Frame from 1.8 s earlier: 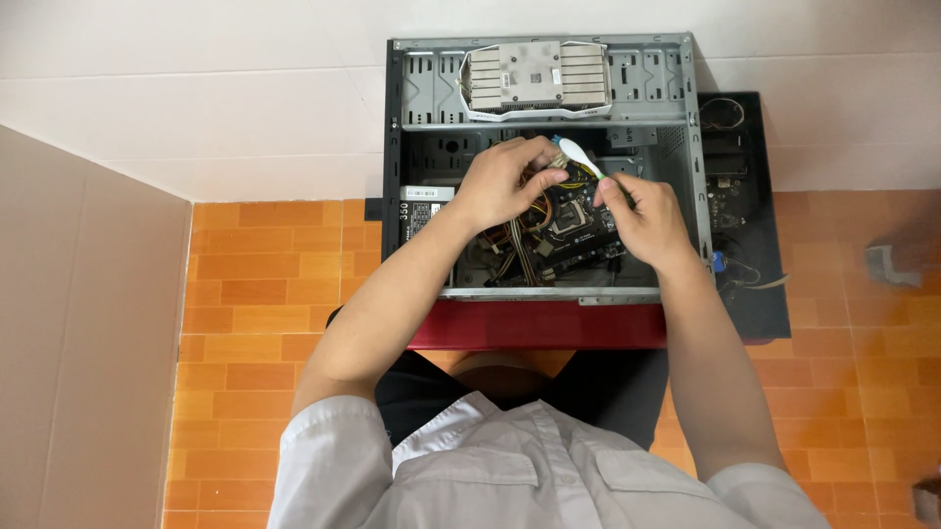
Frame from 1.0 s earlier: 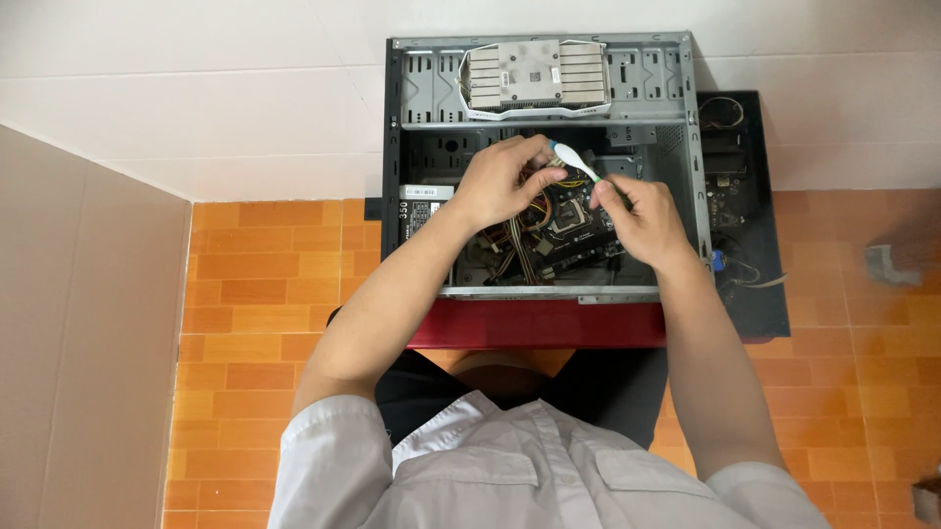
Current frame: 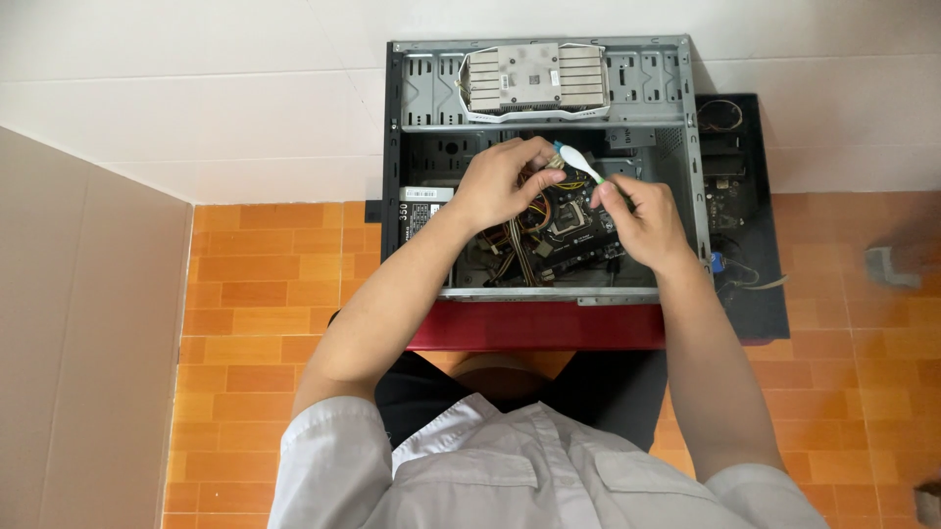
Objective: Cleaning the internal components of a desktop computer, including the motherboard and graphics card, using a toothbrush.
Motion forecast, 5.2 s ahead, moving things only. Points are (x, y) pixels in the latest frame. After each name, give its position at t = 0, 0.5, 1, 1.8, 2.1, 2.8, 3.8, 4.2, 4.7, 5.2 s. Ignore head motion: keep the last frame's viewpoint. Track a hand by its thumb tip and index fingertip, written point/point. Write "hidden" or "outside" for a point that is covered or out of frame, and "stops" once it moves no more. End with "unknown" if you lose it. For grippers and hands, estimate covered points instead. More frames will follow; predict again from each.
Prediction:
yellow and black power cable with white connector: (557, 162) (556, 162) (554, 156) (553, 147) (549, 152) (551, 152) (557, 153) (552, 157) (554, 162) (568, 197)
left hand: (562, 174)/(550, 166) (562, 176)/(546, 169) (559, 167)/(546, 166) (545, 150)/(560, 146) (548, 158)/(559, 140) (554, 164)/(548, 158) (554, 167)/(552, 158) (554, 167)/(546, 161) (552, 171)/(556, 161) (548, 208)/(576, 182)
right hand: (603, 184)/(598, 211) (602, 184)/(595, 211) (603, 184)/(599, 213) (607, 181)/(605, 209) (606, 183)/(603, 210) (603, 181)/(599, 208) (607, 179)/(603, 208) (603, 182)/(598, 210) (604, 186)/(600, 211) (575, 212)/(581, 190)

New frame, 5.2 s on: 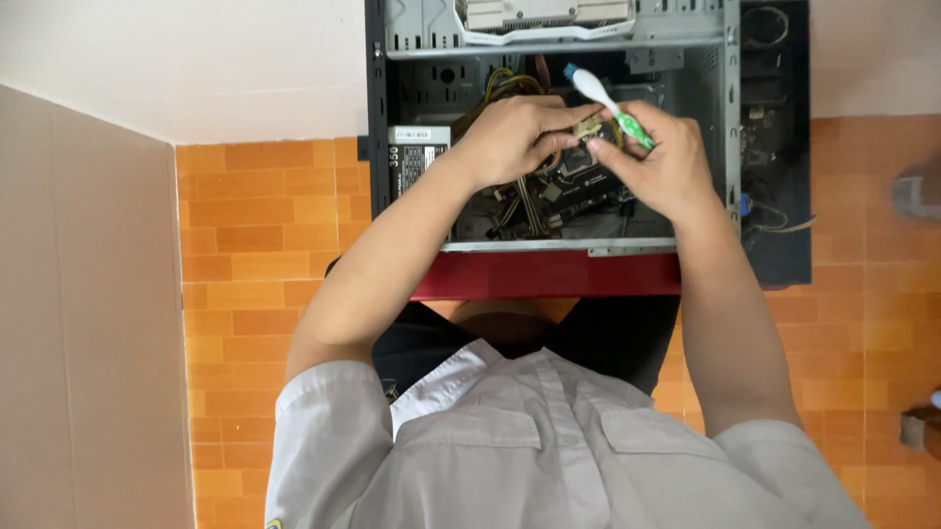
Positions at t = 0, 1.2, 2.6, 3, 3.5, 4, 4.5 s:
white and green toothbrush: (613, 109) (647, 98) (612, 101) (612, 98) (624, 88) (616, 95) (624, 92)
yellow and black power cable with white connector: (588, 128) (621, 124) (570, 144) stops
multicolored power cable with black connector: hidden (536, 133) (559, 84) (560, 79) stops
left hand: (564, 142)/(597, 109) (520, 173)/(536, 127) (566, 90)/(554, 99) stops
right hand: (595, 145)/(603, 119) (637, 127)/(639, 134) (625, 114)/(623, 148) (623, 108)/(634, 152) stops

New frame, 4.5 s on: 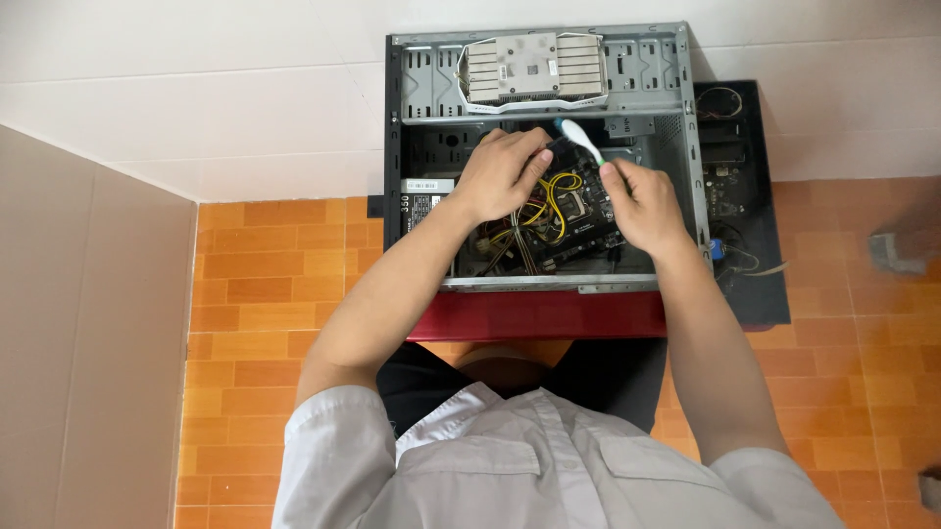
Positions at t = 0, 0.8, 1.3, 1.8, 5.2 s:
white and green toothbrush: (598, 157) (595, 156) (591, 162) (593, 161) (576, 177)
multicolored power cable with black connector: (548, 144) (545, 143) (545, 145) (545, 144) (552, 182)
left hand: (549, 149)/(539, 162) (546, 151)/(537, 160) (547, 149)/(537, 163) (549, 152)/(540, 163) (522, 352)/(527, 328)
right hand: (604, 167)/(616, 204) (605, 166)/(615, 205) (602, 169)/(613, 208) (601, 169)/(618, 209) (576, 195)/(582, 192)

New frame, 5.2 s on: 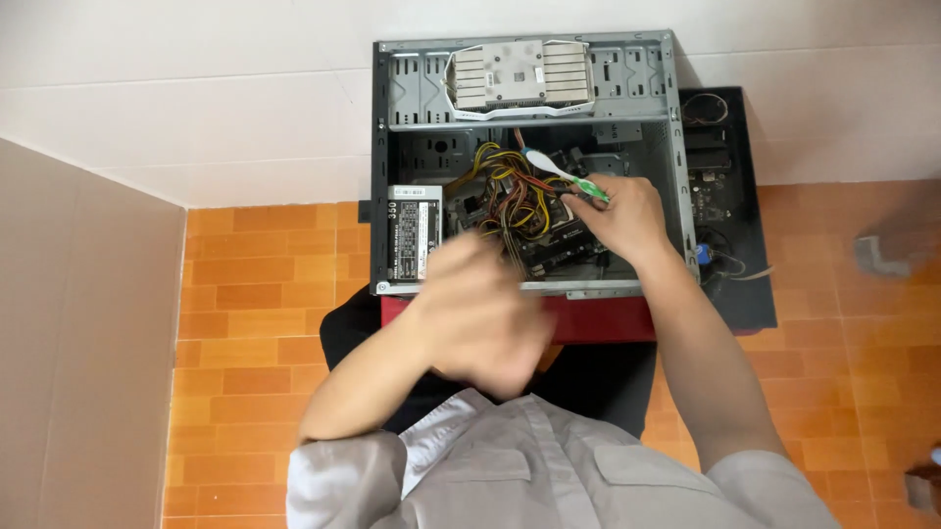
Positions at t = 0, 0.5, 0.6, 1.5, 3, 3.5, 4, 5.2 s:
white and green toothbrush: (573, 179) (590, 164) (589, 166) (590, 163) (689, 167) (685, 207) (641, 155) (645, 142)
graphics card heatsink with white shroud: (519, 76) (519, 76) (519, 76) (519, 76) (519, 76) (532, 111) (543, 141) (547, 182)
multicolored power cable with black connector: (550, 185) (563, 178) (560, 177) (552, 160) (514, 197) (514, 197) (514, 197) hidden
left hand: (522, 356)/(528, 333) (545, 197)/(531, 183) (546, 192)/(538, 170) (545, 157)/(542, 166) (497, 170)/(536, 154) unknown
right hand: (574, 198)/(579, 195) (590, 192)/(592, 185) (589, 193)/(591, 187) (599, 173)/(605, 206) (689, 183)/(669, 203) (683, 216)/(662, 237) (616, 168)/(623, 174) (590, 181)/(627, 182)

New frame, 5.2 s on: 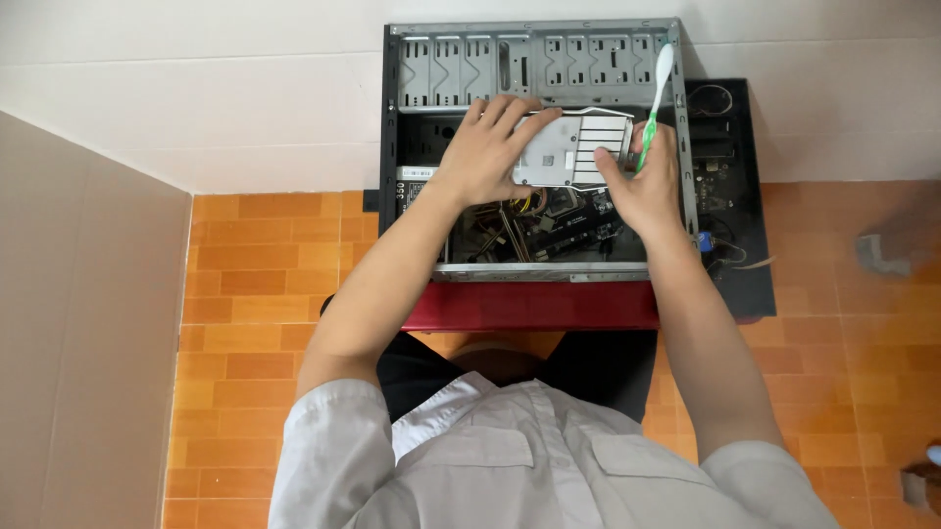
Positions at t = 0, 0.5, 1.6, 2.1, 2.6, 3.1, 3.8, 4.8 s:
white and green toothbrush: (654, 112) (604, 148) (606, 148) (611, 144) (591, 154) stops
graphics card heatsink with white shroud: (556, 150) (550, 139) stops
left hand: (528, 185)/(556, 110) (525, 181)/(554, 103) (528, 180)/(546, 96) (530, 179)/(546, 95) (531, 179)/(546, 98) (524, 187)/(549, 95) (529, 185)/(550, 101) (524, 184)/(545, 90)
right hand: (599, 152)/(635, 153) (605, 162)/(608, 196) (610, 160)/(608, 195) (615, 159)/(614, 196) (596, 168)/(605, 201) (599, 169)/(607, 198) (593, 170)/(600, 203) (595, 169)/(594, 185)

